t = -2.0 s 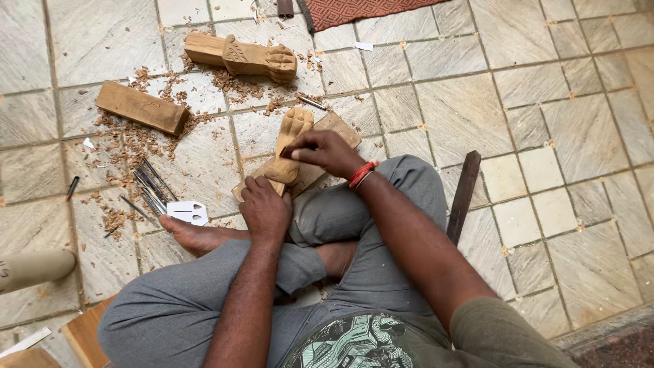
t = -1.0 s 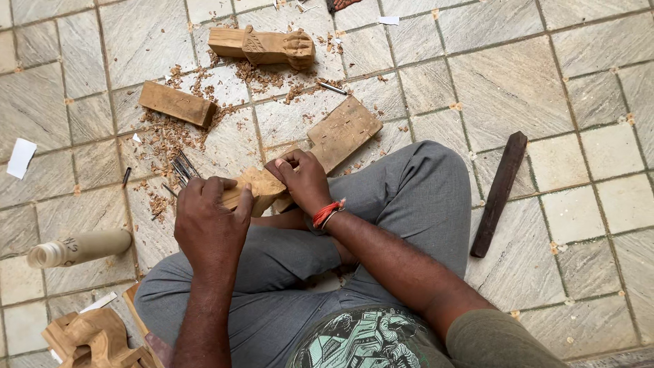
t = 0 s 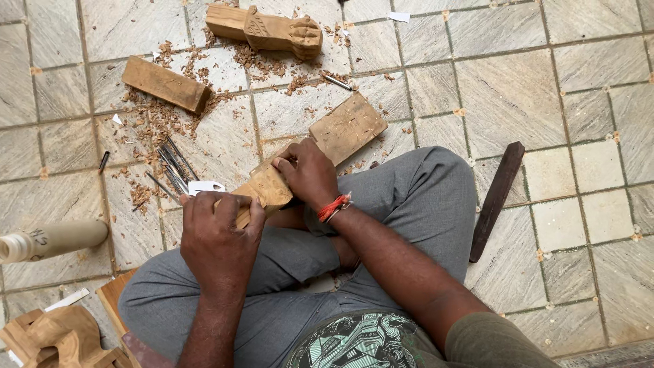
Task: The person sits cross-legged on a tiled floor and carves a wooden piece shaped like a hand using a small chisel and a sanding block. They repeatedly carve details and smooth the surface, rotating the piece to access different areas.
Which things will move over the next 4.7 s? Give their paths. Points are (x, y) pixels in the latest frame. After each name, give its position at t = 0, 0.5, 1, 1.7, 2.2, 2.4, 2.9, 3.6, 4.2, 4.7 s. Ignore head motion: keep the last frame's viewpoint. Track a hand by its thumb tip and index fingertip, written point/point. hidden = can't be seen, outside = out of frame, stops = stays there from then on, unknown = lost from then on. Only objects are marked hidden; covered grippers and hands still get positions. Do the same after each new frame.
carved wooden paw-shaped leg: (261, 191) (264, 191) (265, 194) (264, 199) (251, 195) (250, 193) (249, 191) (228, 164) stops
small dark brown folded sandpaper: hidden hidden hidden hidden hidden hidden hidden (288, 160) (287, 160) (304, 163)
left hand: (254, 199)/(243, 202) (262, 203)/(250, 206) (265, 210)/(251, 213) (269, 225)/(255, 223) (241, 210)/(228, 213) (241, 211)/(229, 213) (244, 207)/(227, 210) (190, 142)/(191, 122) (180, 136)/(182, 117) (173, 141)/(174, 122)
right hand: (275, 158)/(286, 159) (279, 152)/(285, 157) (283, 151)/(292, 155) (286, 157)/(295, 160) (277, 154)/(282, 155) (278, 159)/(281, 159) (275, 159)/(279, 158) (286, 159)/(283, 155) (287, 163)/(284, 157) (303, 160)/(302, 151)

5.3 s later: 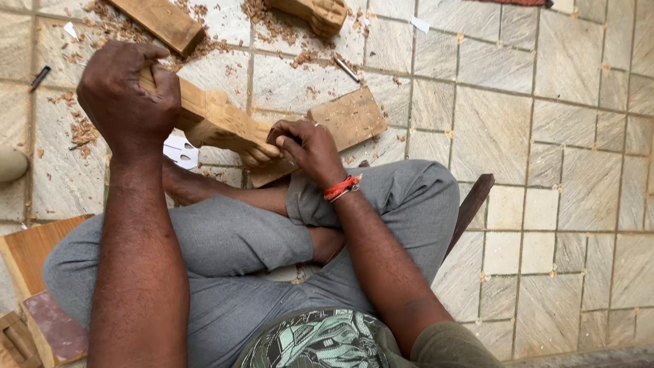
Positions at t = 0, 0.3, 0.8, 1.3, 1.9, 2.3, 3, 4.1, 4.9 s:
carved wooden paw-shaped leg: (213, 117) (213, 119) (211, 114) (210, 116) (221, 120) (205, 120) (244, 124) (250, 125) (255, 125)
small dark brown folded sandpaper: (276, 138) (265, 133) (287, 131) (292, 142) (287, 126) (294, 134) (275, 157) (265, 139) (264, 136)
left hand: (139, 77)/(159, 60) (142, 73)/(163, 62) (135, 73)/(156, 61) (129, 75)/(153, 61) (143, 78)/(167, 68) (127, 72)/(129, 56) (234, 81)/(188, 72) (232, 83)/(195, 79) (229, 78)/(195, 86)
right hand: (280, 142)/(277, 128) (272, 135)/(270, 124) (289, 127)/(288, 128) (294, 130)/(297, 130) (285, 125)/(289, 130) (292, 136)/(295, 132) (271, 158)/(277, 148) (264, 142)/(271, 135) (262, 139)/(269, 130)

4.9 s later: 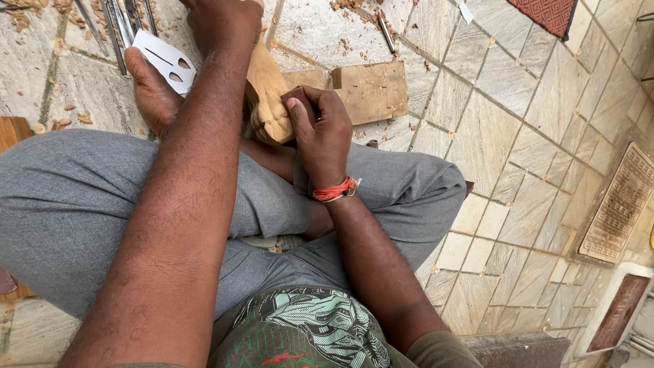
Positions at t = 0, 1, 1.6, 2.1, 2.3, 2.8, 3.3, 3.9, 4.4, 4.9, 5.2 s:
carved wooden paw-shaped leg: (262, 74) (260, 68) (254, 62) (245, 56) (245, 58) (229, 57) (262, 65) (295, 129) (297, 137) (281, 130) (288, 133)
small dark brown folded sandpaper: (296, 102) (297, 140) (282, 135) (305, 111) (310, 116) (323, 113) (335, 110) (320, 95) (302, 92) (305, 76) (299, 80)
left hand: (248, 2)/outside (243, 1)/outside outside (245, 2)/outside (246, 4)/outside outside (266, 28)/outside (299, 133)/(237, 102) (294, 139)/(248, 87) (280, 123)/(221, 74) (284, 127)/(231, 83)
right hand: (295, 105)/(304, 97) (293, 137)/(305, 133) (279, 136)/(292, 131) (308, 108)/(305, 105) (311, 115)/(317, 116) (320, 127)/(329, 126) (343, 109)/(341, 92) (326, 98)/(324, 80) (302, 93)/(302, 86) (303, 73)/(297, 76) (300, 76)/(296, 80)

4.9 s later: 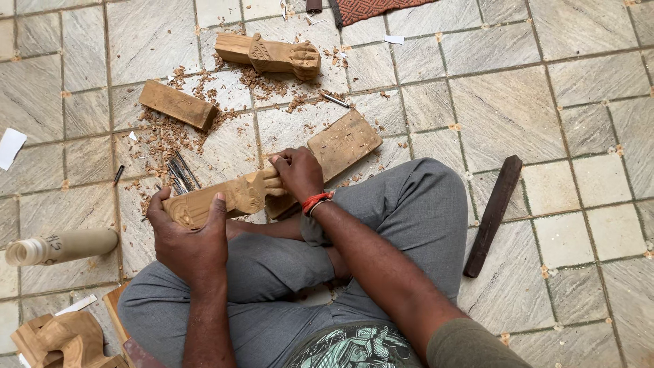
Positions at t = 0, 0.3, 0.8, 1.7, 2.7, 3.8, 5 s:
carved wooden paw-shaped leg: (225, 199) (227, 199) (233, 198) (231, 148) (221, 145) (217, 148) (223, 146)
small dark brown folded sandpaper: (279, 158) (280, 163) (286, 160) (276, 163) (280, 169) (270, 172) (269, 165)
left hand: (222, 196)/(168, 190) (225, 197)/(171, 191) (236, 200)/(182, 193) (227, 128)/(188, 102) (221, 115)/(178, 91) (211, 122)/(176, 103) (213, 118)/(178, 101)
right hand: (273, 158)/(277, 161) (275, 161)/(281, 164) (286, 160)/(283, 160) (276, 169)/(275, 162) (276, 171)/(277, 168) (270, 177)/(270, 166) (271, 170)/(268, 160)

